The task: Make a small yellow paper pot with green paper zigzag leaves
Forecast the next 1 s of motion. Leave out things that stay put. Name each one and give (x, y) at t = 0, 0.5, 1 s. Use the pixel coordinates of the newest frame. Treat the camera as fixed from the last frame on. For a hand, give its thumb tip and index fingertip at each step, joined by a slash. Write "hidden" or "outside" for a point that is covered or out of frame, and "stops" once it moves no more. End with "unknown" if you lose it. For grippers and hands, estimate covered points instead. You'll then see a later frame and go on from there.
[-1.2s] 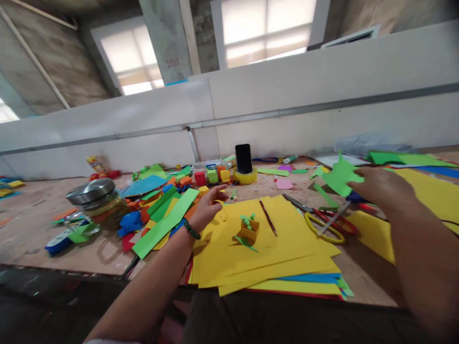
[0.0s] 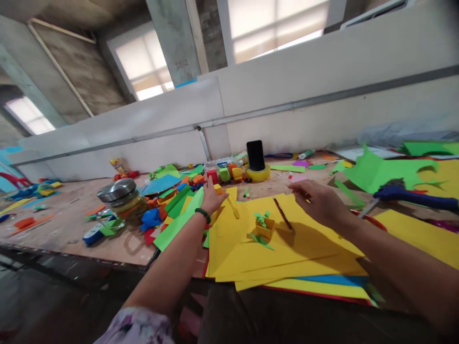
small yellow-orange paper box: (218, 189) (240, 193) (275, 200)
right hand: (297, 193)/(289, 189) (298, 192)/(290, 190) (277, 223)/(273, 185)

